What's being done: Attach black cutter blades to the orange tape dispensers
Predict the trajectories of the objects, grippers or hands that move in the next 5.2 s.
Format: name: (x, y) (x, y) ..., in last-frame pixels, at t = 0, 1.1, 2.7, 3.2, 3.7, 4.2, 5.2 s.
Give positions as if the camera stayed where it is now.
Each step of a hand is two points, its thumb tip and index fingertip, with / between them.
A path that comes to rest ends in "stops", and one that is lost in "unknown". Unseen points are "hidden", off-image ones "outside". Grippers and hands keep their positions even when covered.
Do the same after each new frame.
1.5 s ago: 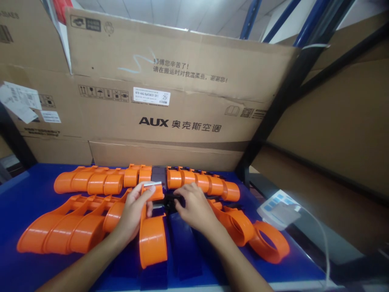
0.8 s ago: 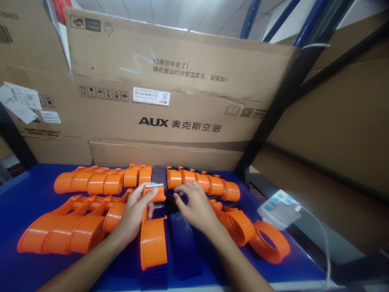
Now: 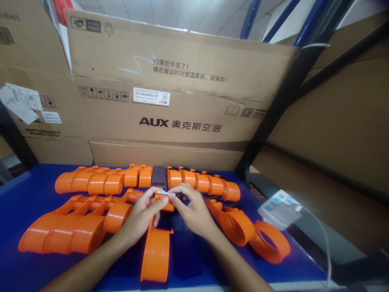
orange tape dispenser: (155, 246) (149, 239) (170, 204) (94, 193) (63, 206) (20, 224) (20, 224)
orange tape dispenser: (174, 178) (174, 178) (174, 178) (174, 178) (174, 178) (172, 178) (173, 166)
silver metal blade strip: (163, 193) (172, 187) hidden hidden hidden hidden hidden
left hand: (167, 197)/(166, 196) (153, 187)/(154, 189) (169, 229)/(159, 177) (91, 210)/(102, 180) unknown
right hand: (170, 194)/(168, 195) (178, 187)/(176, 189) (177, 224)/(175, 183) (178, 194)/(177, 176) (184, 180)/(184, 169) (178, 184)/(175, 165) (179, 176)/(175, 166)

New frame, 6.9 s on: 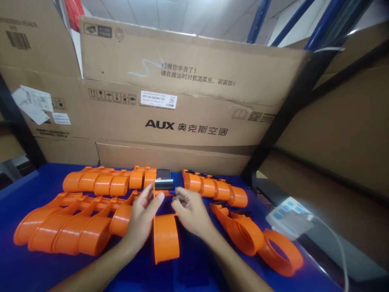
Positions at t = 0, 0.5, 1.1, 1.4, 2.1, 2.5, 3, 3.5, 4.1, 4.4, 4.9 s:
orange tape dispenser: (165, 232) (164, 235) (149, 237) (152, 242) (167, 245) (163, 248) (162, 242) (162, 242) (161, 250) (161, 251) (153, 249)
black cutter piece: (164, 185) (161, 183) (156, 185) (160, 189) (162, 194) (161, 196) (159, 192) (159, 192) (162, 196) (162, 196) (159, 195)
left hand: (163, 192)/(162, 179) (159, 190)/(159, 185) (153, 190)/(153, 186) (157, 193)/(156, 186) (167, 196)/(165, 192) (168, 197)/(167, 197) (165, 193)/(164, 194) (164, 192)/(164, 194) (165, 195)/(165, 198) (165, 195)/(165, 197) (160, 193)/(161, 195)
right hand: (175, 201)/(179, 205) (174, 202)/(177, 204) (193, 204)/(189, 204) (189, 214)/(187, 215) (171, 201)/(169, 189) (171, 204)/(169, 199) (174, 207)/(166, 185) (174, 207)/(166, 187) (172, 206)/(169, 200) (173, 205)/(169, 199) (192, 187)/(190, 191)

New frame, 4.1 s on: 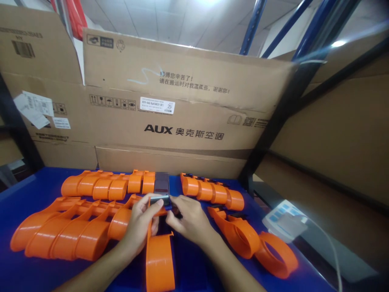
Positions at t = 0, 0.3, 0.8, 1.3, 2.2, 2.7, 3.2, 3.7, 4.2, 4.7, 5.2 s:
orange tape dispenser: (159, 254) (159, 254) (151, 252) (153, 254) (157, 253) (153, 248) (156, 252) (157, 256) (158, 257) (156, 253) (152, 250)
silver metal blade strip: hidden hidden (155, 194) (157, 195) (154, 199) (153, 192) (156, 195) (160, 199) (161, 200) (164, 196) (173, 194)
black cutter piece: (160, 200) (160, 200) (157, 199) (159, 201) (168, 202) (173, 201) hidden hidden hidden hidden hidden
left hand: (163, 198)/(163, 202) (163, 199)/(163, 201) (158, 196)/(160, 199) (161, 199)/(161, 198) (161, 197)/(161, 199) (153, 192)/(156, 192) (158, 197)/(157, 200) (163, 199)/(160, 200) (164, 202)/(161, 203) (162, 200)/(158, 200) (156, 195)/(154, 202)
right hand: (170, 210)/(167, 203) (171, 209)/(167, 203) (189, 190)/(188, 195) (195, 207)/(188, 202) (171, 206)/(164, 198) (176, 203)/(174, 199) (171, 210)/(172, 212) (172, 198)/(168, 198) (165, 201)/(167, 199) (173, 195)/(172, 198) (180, 192)/(179, 195)

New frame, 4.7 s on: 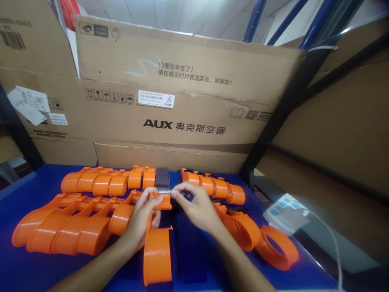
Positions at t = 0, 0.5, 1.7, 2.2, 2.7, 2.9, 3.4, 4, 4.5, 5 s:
orange tape dispenser: (157, 247) (153, 245) (160, 228) (190, 174) (179, 176) (179, 178) stops
orange tape dispenser: (190, 178) (190, 178) (190, 178) (190, 178) (190, 178) (190, 178) (190, 178) (193, 175) (207, 160) (165, 214)
silver metal blade strip: (165, 191) (174, 190) hidden hidden hidden hidden hidden hidden hidden hidden
left hand: (162, 195)/(159, 196) (156, 190)/(155, 198) (142, 183)/(148, 187) (147, 184)/(156, 186) (151, 186)/(160, 189) (151, 186)/(160, 190) (151, 187)/(160, 190) (153, 189)/(161, 191) (158, 191)/(163, 189) (153, 187)/(162, 186)
right hand: (174, 191)/(172, 193) (181, 187)/(179, 191) (167, 260)/(152, 209) (186, 190)/(187, 165) (178, 185)/(180, 169) (179, 185)/(180, 171) (193, 187)/(188, 167) (197, 184)/(190, 167) (200, 178)/(206, 154) (171, 234)/(159, 199)

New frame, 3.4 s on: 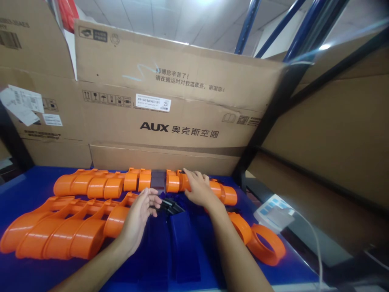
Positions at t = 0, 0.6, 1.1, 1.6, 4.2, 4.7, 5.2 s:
orange tape dispenser: (185, 182) (188, 176) (201, 162) (161, 212) (134, 233) stops
left hand: (147, 189)/(156, 192) (149, 190)/(157, 192) (153, 192)/(158, 191) (149, 188)/(158, 187) (142, 182)/(145, 189) unknown
right hand: (188, 188)/(183, 169) (191, 185)/(185, 169) (195, 179)/(200, 156) (166, 234)/(155, 200) (179, 186)/(177, 184) (151, 212)/(149, 206) (165, 198)/(158, 199)

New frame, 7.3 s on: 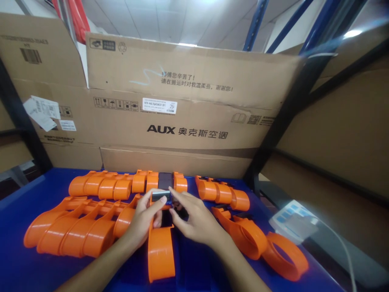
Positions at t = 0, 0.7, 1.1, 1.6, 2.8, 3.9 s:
orange tape dispenser: (161, 247) (161, 244) (162, 244) (163, 244) (163, 247) (155, 252)
right hand: (174, 210)/(168, 185) (173, 209)/(168, 184) (173, 209)/(168, 184) (173, 209)/(168, 184) (171, 207)/(168, 192) (187, 191)/(182, 194)

